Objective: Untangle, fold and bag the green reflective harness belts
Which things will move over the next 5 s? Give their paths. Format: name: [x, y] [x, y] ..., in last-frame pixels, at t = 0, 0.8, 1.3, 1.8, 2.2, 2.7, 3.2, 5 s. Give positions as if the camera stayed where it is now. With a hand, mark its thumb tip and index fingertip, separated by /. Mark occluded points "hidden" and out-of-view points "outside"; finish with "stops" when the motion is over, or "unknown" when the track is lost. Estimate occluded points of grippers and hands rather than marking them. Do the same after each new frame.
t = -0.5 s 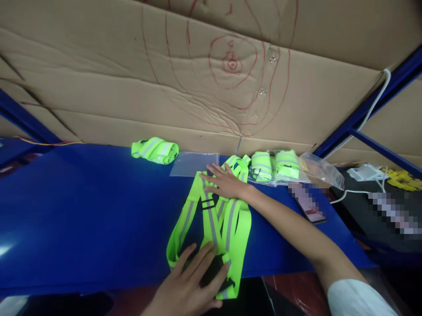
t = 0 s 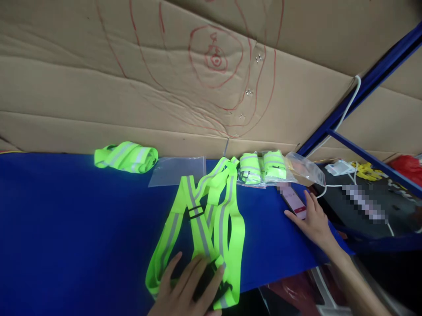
green reflective harness belt: [201, 230] [214, 235] [219, 230] [210, 239] [205, 232] [205, 237] [213, 227] [212, 221]
smartphone: [293, 201] [298, 212] stops
left hand: [222, 303]/[224, 268] [239, 298]/[243, 275] [244, 304]/[245, 275] unknown
right hand: [287, 207]/[303, 190] [197, 215]/[189, 198] [215, 200]/[207, 187] [226, 221]/[226, 201] [223, 218]/[218, 203] [166, 196]/[172, 187] [190, 172]/[193, 169] [210, 246]/[197, 244]

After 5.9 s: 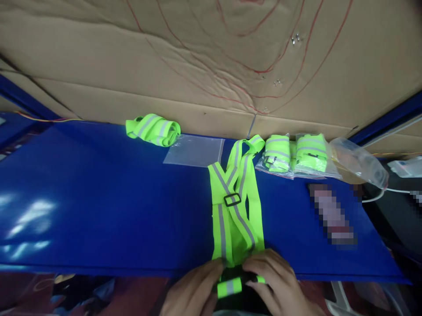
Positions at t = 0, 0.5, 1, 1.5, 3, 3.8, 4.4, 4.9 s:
green reflective harness belt: [236, 215] [235, 212] [238, 217] [233, 213] [232, 248] [235, 226] [234, 245] [232, 220]
left hand: [211, 281]/[222, 262] [221, 259]/[223, 245] [211, 283]/[232, 266] [227, 238]/[224, 227] [231, 286]/[226, 250] [226, 216]/[219, 212] [233, 276]/[225, 239] [226, 211]/[221, 201]
right hand: [251, 278]/[243, 271] [252, 252]/[246, 244] [252, 285]/[246, 264] [245, 233]/[242, 228] [246, 291]/[242, 244] [244, 225]/[248, 222] [246, 272]/[246, 234] [239, 205]/[241, 201]

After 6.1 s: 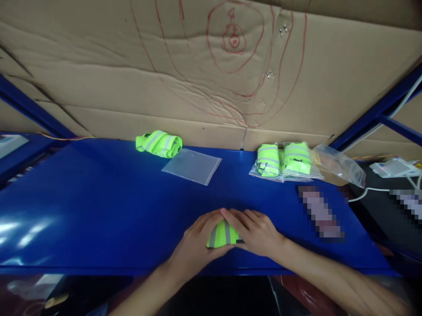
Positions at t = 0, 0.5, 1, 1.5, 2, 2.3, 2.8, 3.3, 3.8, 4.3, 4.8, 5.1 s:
green reflective harness belt: [224, 233] [221, 235] [222, 232] [220, 246] [222, 243] [223, 240] [224, 237] [261, 206] [259, 208] [261, 198] [251, 200] [249, 204]
clear plastic zip bag: [340, 165] [340, 165] [340, 165] [340, 165] [340, 165] [344, 166] [284, 143] [215, 193] [224, 175] [227, 174] [215, 183] [212, 189]
left hand: [229, 240]/[227, 216] [229, 236]/[223, 211] [236, 231]/[219, 200] [235, 254]/[226, 214] [341, 193]/[335, 183] [369, 177]/[358, 167] [285, 155]/[299, 151] [228, 222]/[230, 211] [237, 193]/[244, 191] [239, 197]/[246, 178] [237, 195]/[246, 189] [240, 200]/[250, 192]
right hand: [225, 247]/[222, 212] [218, 246]/[211, 221] [222, 245]/[209, 218] [222, 257]/[207, 236] unknown

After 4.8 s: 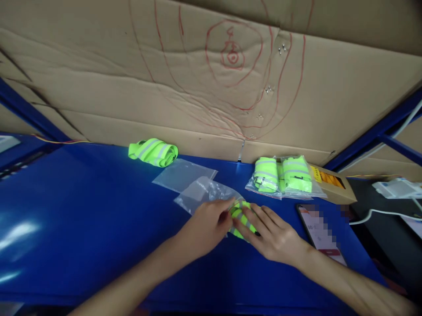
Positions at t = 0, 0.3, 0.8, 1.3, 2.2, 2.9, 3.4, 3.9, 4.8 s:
green reflective harness belt: [244, 221] [242, 227] [241, 225] [237, 220] [242, 220] [237, 222] [238, 223] [229, 229] [227, 227]
clear plastic zip bag: [208, 198] [203, 205] [190, 210] [199, 193] [209, 193] [202, 207] [211, 192] [196, 213] [208, 201]
left hand: [229, 215]/[240, 208] [231, 223]/[244, 212] [234, 220]/[238, 217] [208, 229]/[214, 230] [228, 234]/[235, 231] [232, 241]/[238, 234] [212, 253]/[209, 241] [232, 224]/[225, 211] [227, 213]/[230, 210]
right hand: [249, 232]/[236, 221] [245, 235]/[235, 226] [241, 228]/[234, 198] [229, 225]/[228, 203] [238, 220]/[236, 204] [237, 234]/[237, 211] [241, 229]/[238, 211] [232, 236]/[250, 221] [234, 233]/[244, 220]

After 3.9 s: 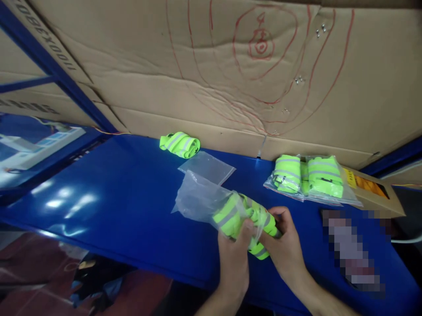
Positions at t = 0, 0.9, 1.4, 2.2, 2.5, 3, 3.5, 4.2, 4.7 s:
green reflective harness belt: [245, 223] [244, 221] [237, 217] [241, 201] [241, 200] [241, 198] [242, 200] [244, 199] [246, 199]
clear plastic zip bag: [214, 204] [224, 194] [222, 194] [236, 180] [239, 182] [237, 183] [240, 188] [245, 192] [247, 194]
left hand: [249, 219]/[242, 205] [245, 207]/[247, 205] [250, 218]/[247, 207] [251, 198]/[252, 198] [252, 203]/[255, 201] [250, 199]/[255, 199] [239, 190]/[256, 197] [252, 203]/[262, 208] [254, 210]/[266, 215]
right hand: [249, 230]/[267, 219] [250, 227]/[260, 216] [251, 224]/[260, 220] [250, 222]/[262, 205] [247, 222]/[255, 194] [244, 219]/[255, 196] [246, 214]/[256, 200] [256, 208]/[261, 202] [243, 217]/[263, 204]

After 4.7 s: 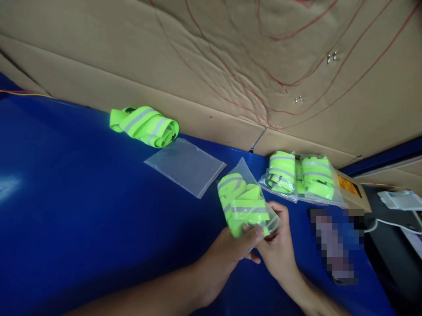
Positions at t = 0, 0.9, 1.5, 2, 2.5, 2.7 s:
green reflective harness belt: [244, 206] [240, 200] [238, 202] [241, 200] [232, 196] [239, 186]
clear plastic zip bag: [246, 200] [242, 196] [240, 198] [242, 200] [236, 197] [241, 187]
left hand: [262, 228]/[268, 225] [259, 221]/[261, 223] [260, 220]/[255, 232] [262, 220]/[259, 231] [243, 216]/[236, 223] [235, 210]/[223, 190]
right hand: [241, 230]/[263, 210] [244, 236]/[257, 205] [243, 232]/[254, 205] [268, 209]/[263, 208] [260, 209]/[256, 210] [263, 205]/[263, 202]

